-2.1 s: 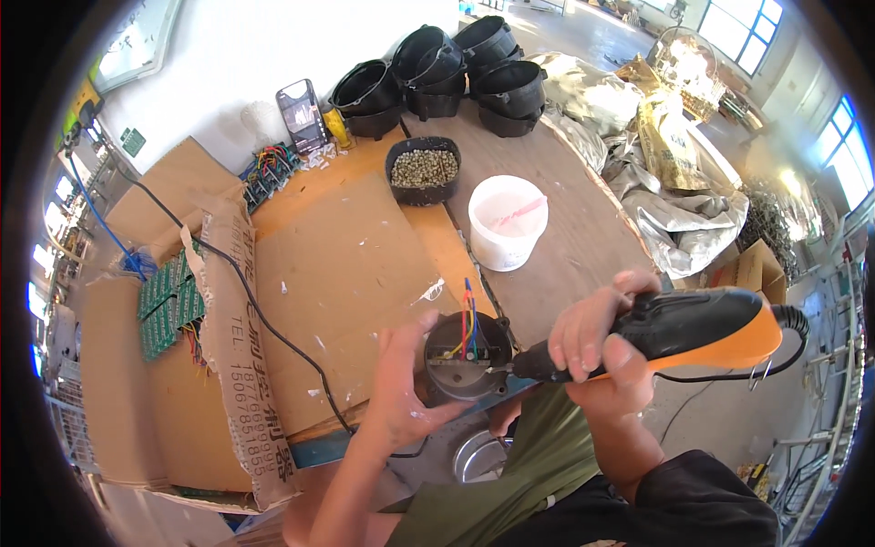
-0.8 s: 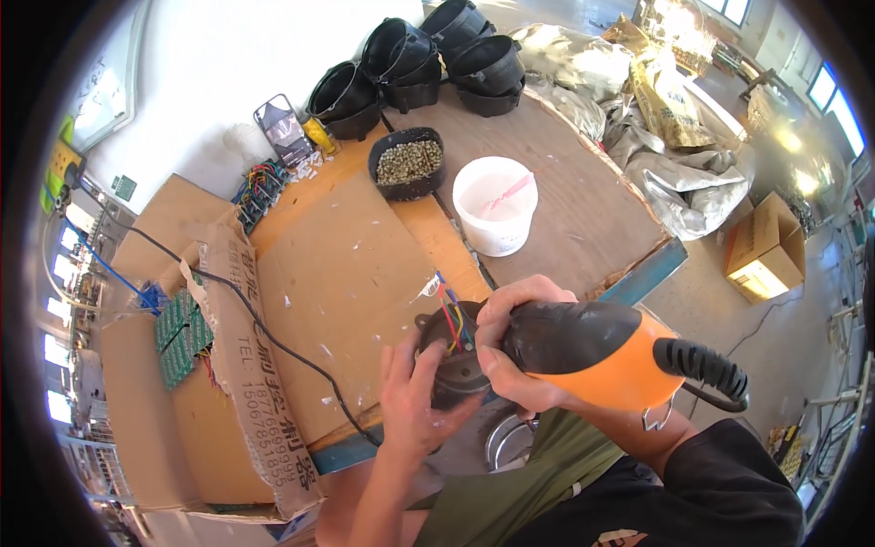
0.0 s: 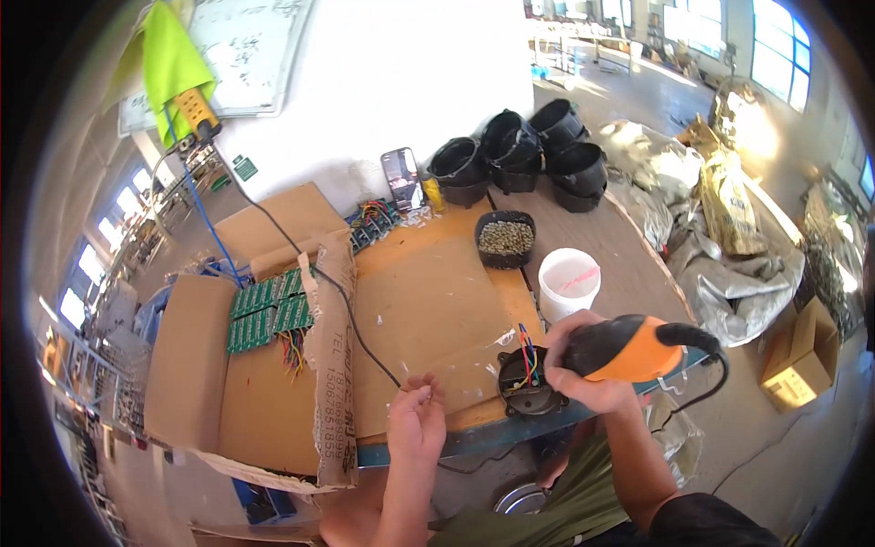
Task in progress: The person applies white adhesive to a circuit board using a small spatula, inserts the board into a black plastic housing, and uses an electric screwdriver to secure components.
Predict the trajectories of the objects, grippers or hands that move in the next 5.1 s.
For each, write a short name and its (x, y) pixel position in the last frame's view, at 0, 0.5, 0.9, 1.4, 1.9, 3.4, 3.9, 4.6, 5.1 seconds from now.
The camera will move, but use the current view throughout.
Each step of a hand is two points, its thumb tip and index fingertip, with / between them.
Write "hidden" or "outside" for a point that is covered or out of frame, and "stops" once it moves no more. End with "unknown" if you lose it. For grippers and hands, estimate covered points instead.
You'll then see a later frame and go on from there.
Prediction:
orange and black electric screwdriver: (622, 349) (683, 376) (675, 386) (674, 417) (671, 387) (612, 402) (645, 413) (682, 361) (678, 358)
black plastic housing with wires: (529, 382) (529, 382) (529, 382) (529, 382) (531, 383) (522, 380) (542, 385) (554, 390) (554, 390)
left hand: (423, 388)/(422, 377) (472, 413)/(477, 409) (503, 425)/(513, 421) (500, 419)/(518, 416) (551, 422)/(493, 345) (553, 405)/(506, 352) (566, 414)/(530, 353) (562, 420)/(526, 358) (561, 420)/(524, 358)
right hand: (548, 377)/(550, 341) (664, 380)/(665, 339) (647, 390)/(651, 353) (665, 421)/(671, 384) (617, 393)/(632, 361) (537, 399)/(549, 375) (566, 409)/(585, 396) (617, 378)/(632, 345) (615, 373)/(626, 343)

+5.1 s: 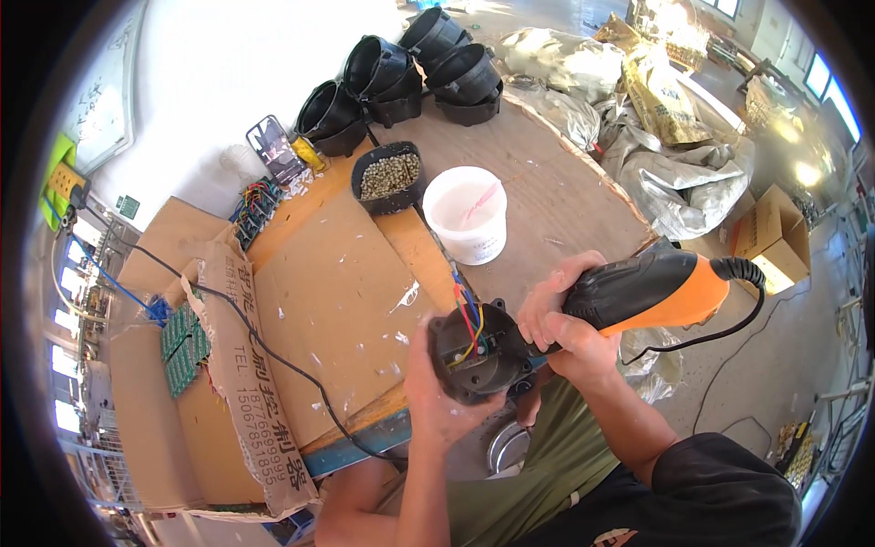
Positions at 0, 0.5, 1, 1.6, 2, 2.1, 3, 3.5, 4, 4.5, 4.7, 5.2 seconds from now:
orange and black electric screwdriver: (636, 294) (621, 312) (644, 267) (533, 240) (524, 270) (539, 301) (573, 294) stops
black plastic housing with wires: (477, 353) (476, 349) (401, 499) outside hidden hidden hidden hidden hidden hidden hidden hidden
green circuit board panel with wires: hidden hidden hidden hidden hidden hidden (206, 323) (211, 402) (199, 429) (182, 421) (201, 415) (201, 438)
green circuit board panel with metal strips: hidden hidden hidden hidden hidden hidden hidden hidden hidden (189, 376) (147, 373) (176, 358)
left hand: (504, 380)/(434, 317) (509, 376)/(439, 313) (434, 493)/(332, 505) outside outside outside (215, 353)/(211, 346) (214, 433)/(207, 425) (185, 438)/(184, 434) (178, 448)/(176, 447) (197, 444)/(197, 443) (206, 408)/(200, 403)
right hand: (549, 323)/(556, 278) (523, 345)/(530, 299) (681, 241)/(642, 229) (565, 217)/(545, 236) (550, 271)/(539, 274) (534, 308)/(528, 317) (467, 522)/(460, 511) (251, 450)/(250, 430) (228, 397)/(194, 368) (210, 380)/(208, 368) (164, 345)/(166, 324) (199, 292)/(231, 308)

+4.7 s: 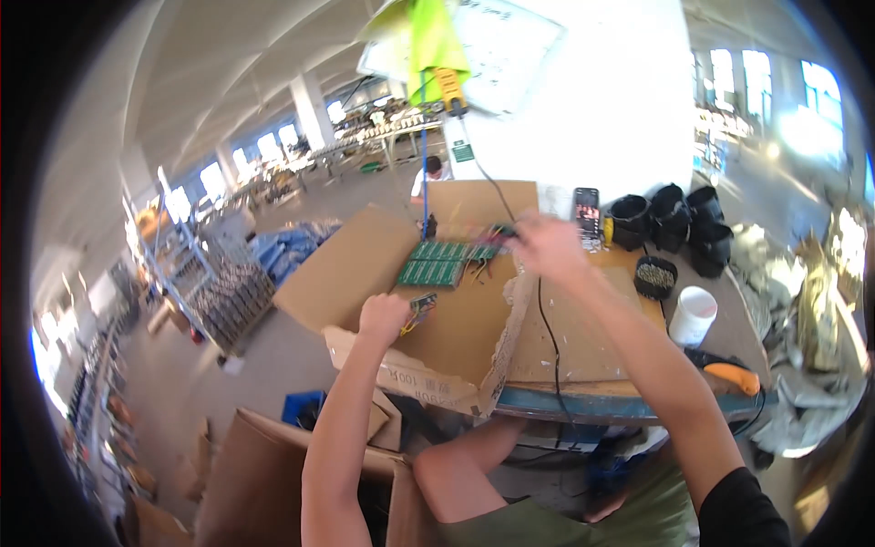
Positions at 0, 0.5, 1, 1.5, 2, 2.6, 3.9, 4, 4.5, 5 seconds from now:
green circuit board panel with metal strips: (498, 239) (581, 248) (641, 401) (627, 408) (626, 401) (501, 329) (494, 334) stops
small circuit board with metal plate: hidden hidden hidden hidden hidden (363, 302) (569, 366) (584, 366) (576, 384) (577, 389)
left hand: (394, 317)/(395, 317) (443, 305)/(440, 298) (487, 258)/(472, 245) (489, 252)/(486, 245) (490, 255)/(487, 242) (356, 280)/(367, 275) (555, 351)/(583, 363) (561, 355)/(587, 363) (560, 361)/(581, 381) (593, 376)/(585, 395)
right hand: (511, 242)/(523, 235) (609, 240)/(612, 260) (665, 395)/(654, 399) (650, 403)/(641, 405) (651, 394)/(641, 397) (525, 306)/(526, 327) (610, 360)/(616, 343) (599, 393)/(592, 385) (588, 409)/(586, 421) (594, 415)/(595, 417)

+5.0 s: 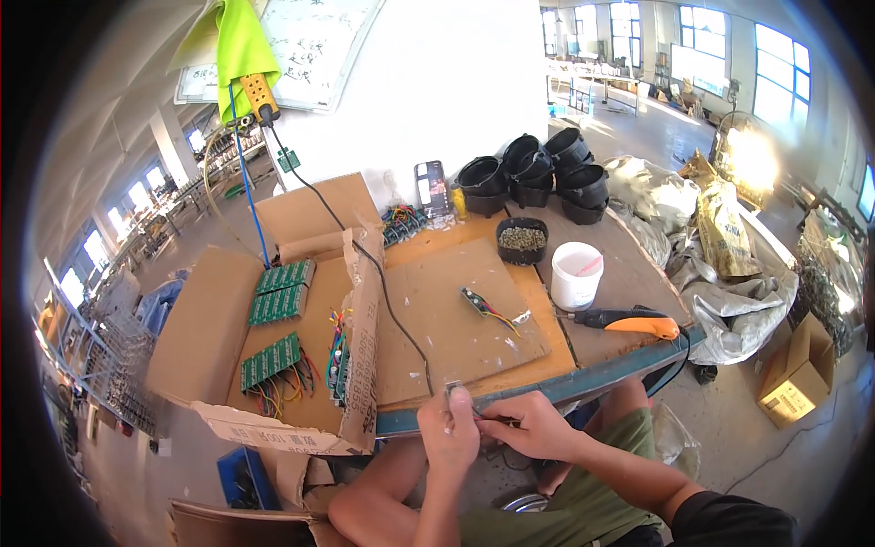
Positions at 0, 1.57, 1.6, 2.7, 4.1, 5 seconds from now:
small circuit board with metal plate: (453, 402) (496, 410) (495, 410) (441, 431) (473, 388) (572, 281)
left hand: (462, 388)/(465, 405) (516, 403)/(496, 406) (515, 403)/(494, 404) (432, 455)/(442, 408) (501, 384)/(489, 355) (602, 292)/(573, 252)
right hand: (484, 425)/(488, 424) (513, 421)/(514, 416) (514, 422)/(515, 417) (482, 484)/(485, 485) (606, 262)/(617, 262) (607, 261)/(612, 257)

